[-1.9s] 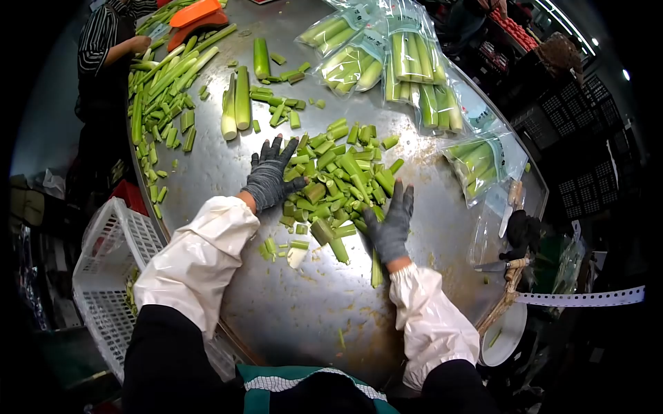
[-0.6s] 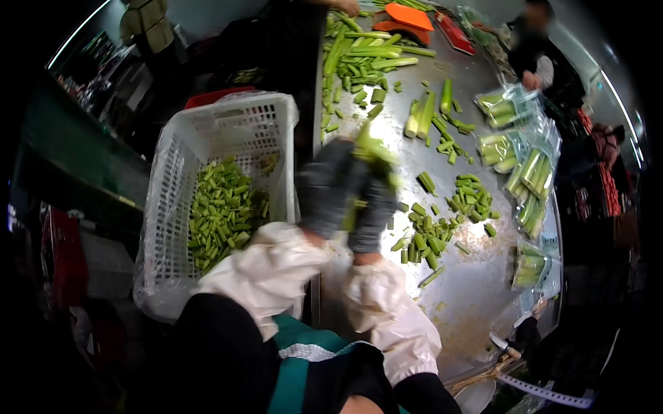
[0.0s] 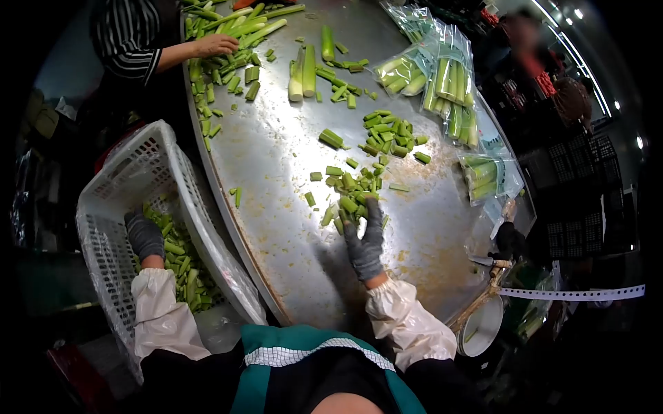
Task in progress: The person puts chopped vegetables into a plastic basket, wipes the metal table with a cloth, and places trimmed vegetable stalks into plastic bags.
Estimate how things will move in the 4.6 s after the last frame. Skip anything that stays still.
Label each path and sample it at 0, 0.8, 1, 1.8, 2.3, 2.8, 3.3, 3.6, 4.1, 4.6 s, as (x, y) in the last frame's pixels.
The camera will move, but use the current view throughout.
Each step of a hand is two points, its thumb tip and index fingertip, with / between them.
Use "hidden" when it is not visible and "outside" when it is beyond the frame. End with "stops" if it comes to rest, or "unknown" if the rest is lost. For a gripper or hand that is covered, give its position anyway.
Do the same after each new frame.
bunch of chopped green stalk pieces: (371, 166) (379, 148) (372, 151) (415, 218) (188, 215) (174, 259) stops
left hand: (146, 216)/(134, 203) (367, 182)/(362, 132) (379, 169)/(374, 136) (428, 234)/(425, 211) (189, 245)/(174, 225) (166, 262)/(151, 248) (182, 273)/(169, 253) (140, 289)/(131, 275) (112, 299)/(103, 291) (116, 303)/(101, 296)
right hand: (342, 224)/(369, 197) (417, 133)/(435, 127) (379, 131)/(385, 121) (433, 219)/(427, 208) (189, 220)/(180, 211) (287, 251)/(298, 222) (345, 226)/(368, 208) (357, 221)/(363, 216) (208, 258)/(209, 238) (348, 158)/(376, 149)

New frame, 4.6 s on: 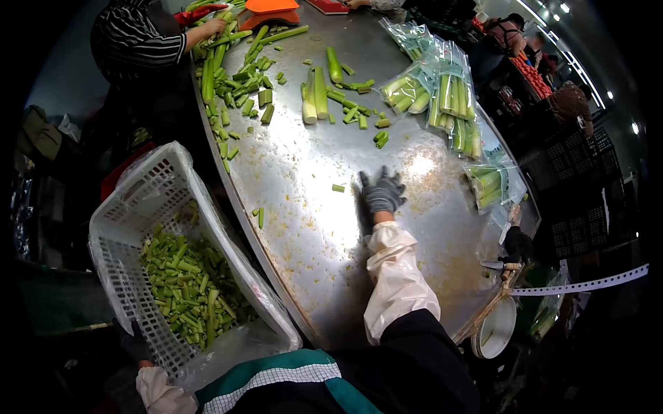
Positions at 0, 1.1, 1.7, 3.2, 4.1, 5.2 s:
left hand: (130, 323)/(114, 316) (129, 321)/(129, 318) (130, 307)/(114, 304) (138, 322)/(121, 319) (138, 325)/(120, 321) (292, 227)/(290, 189)
right hand: (363, 176)/(388, 166) (382, 123)/(395, 116) (352, 79)/(364, 71) (296, 167)/(298, 151) (231, 253)/(237, 207) (284, 153)/(294, 129)

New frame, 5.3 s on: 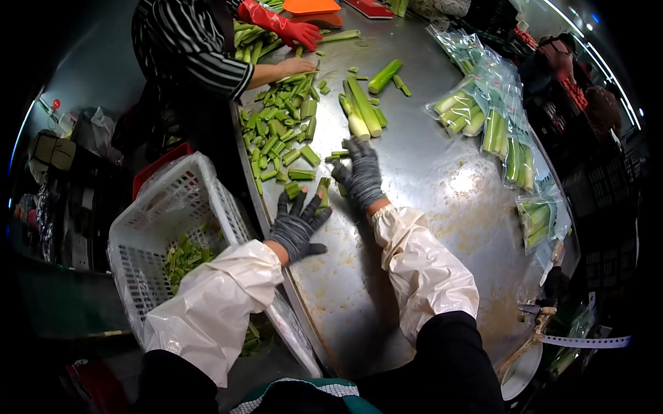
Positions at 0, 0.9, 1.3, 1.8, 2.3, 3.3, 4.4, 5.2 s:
pair of trimmed pale green stalks: (362, 110) (370, 83) (392, 73) (373, 79) (434, 75) (403, 79) (365, 81) (365, 81)
left hand: (319, 243)/(325, 202) (317, 221)/(310, 180) (317, 221)/(310, 181) unknown
right hand: (343, 158)/(360, 132) (354, 101)/(370, 93) (377, 78)/(389, 77) (374, 77)/(384, 76) (440, 84)/(442, 84) (401, 81)/(406, 83) (400, 88)/(406, 87) (354, 174)/(364, 149)

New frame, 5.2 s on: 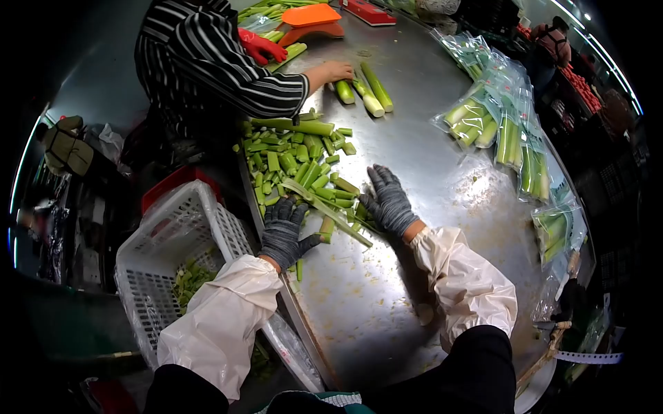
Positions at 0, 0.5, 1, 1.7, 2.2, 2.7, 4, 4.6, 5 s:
bunch of green stalk offcuts: (306, 171) (293, 168) (301, 174) (350, 182) (169, 321) (326, 251) (272, 248) (340, 236) (337, 211)
left hand: (321, 239)/(304, 204) (264, 143)/(244, 124) (287, 156)/(276, 147) (339, 177)/(340, 169) (169, 335)/(170, 320) (186, 326)/(181, 315) (273, 261)/(265, 249) (212, 254)/(206, 240) (312, 182)/(302, 169)
right hand: (362, 196)/(372, 169) (309, 128)/(320, 107) (293, 149)/(296, 136) (354, 182)/(353, 176) (183, 334)/(185, 310) (391, 278)/(404, 255) (265, 257)/(272, 241) (382, 183)/(403, 167) (343, 180)/(359, 162)

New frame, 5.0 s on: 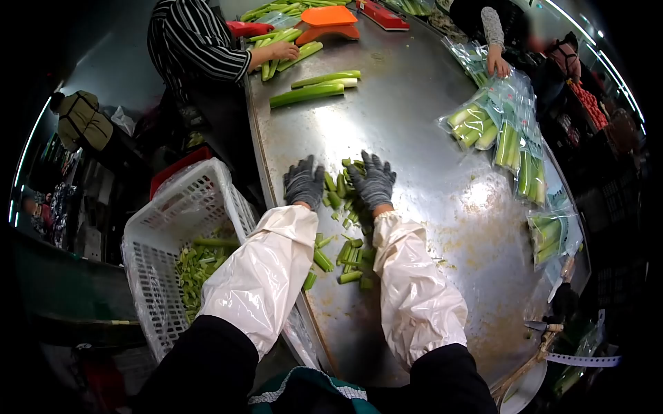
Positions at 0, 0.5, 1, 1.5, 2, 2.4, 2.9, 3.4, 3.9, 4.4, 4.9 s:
bunch of green stalk offcuts: (342, 197) (349, 194) (195, 272) (343, 257) (340, 237) (340, 241) (199, 268) (225, 294) (340, 235) (351, 261) (369, 253)
left hand: (321, 168)/(312, 157) (342, 182)/(346, 178) (171, 269)/(180, 262) (301, 237)/(296, 205) (322, 231)/(322, 220) (328, 236)/(330, 231) (200, 269)/(209, 264) (216, 246)/(216, 237) (322, 218)/(325, 202) (327, 286)/(330, 259) (343, 289)/(337, 268)
right hand: (350, 168)/(366, 153) (352, 191)/(352, 190) (184, 283)/(193, 265) (434, 282)/(456, 275) (335, 249)/(352, 237) (341, 250)/(349, 236) (199, 287)/(205, 263) (314, 157)/(317, 143) (341, 243)/(341, 224) (342, 290)/(354, 258) (344, 281)/(349, 264)

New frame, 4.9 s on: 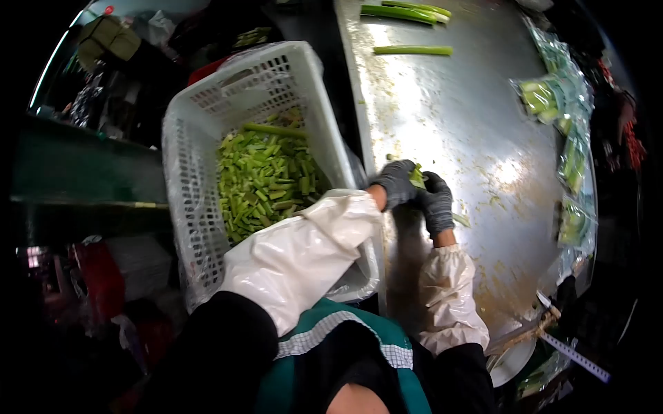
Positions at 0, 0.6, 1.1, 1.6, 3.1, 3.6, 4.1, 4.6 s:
bunch of green stalk offcuts: (416, 178) (264, 174) stops
small white stalk slice: hidden (392, 193) (386, 187) (382, 181) (282, 186) stops
left hand: (418, 192)/(413, 172) (250, 195)/(240, 176) (383, 158)/(399, 152) (389, 151)/(391, 149) (227, 155)/(220, 135) (252, 147)/(255, 137) (251, 157)/(265, 152) (299, 270)/(323, 253)
right hand: (413, 188)/(420, 173) (384, 202)/(403, 168) (389, 196)/(398, 182) (396, 188)/(401, 185) (453, 248)/(453, 250) (512, 364)/(516, 340) (423, 409)/(422, 401) outside

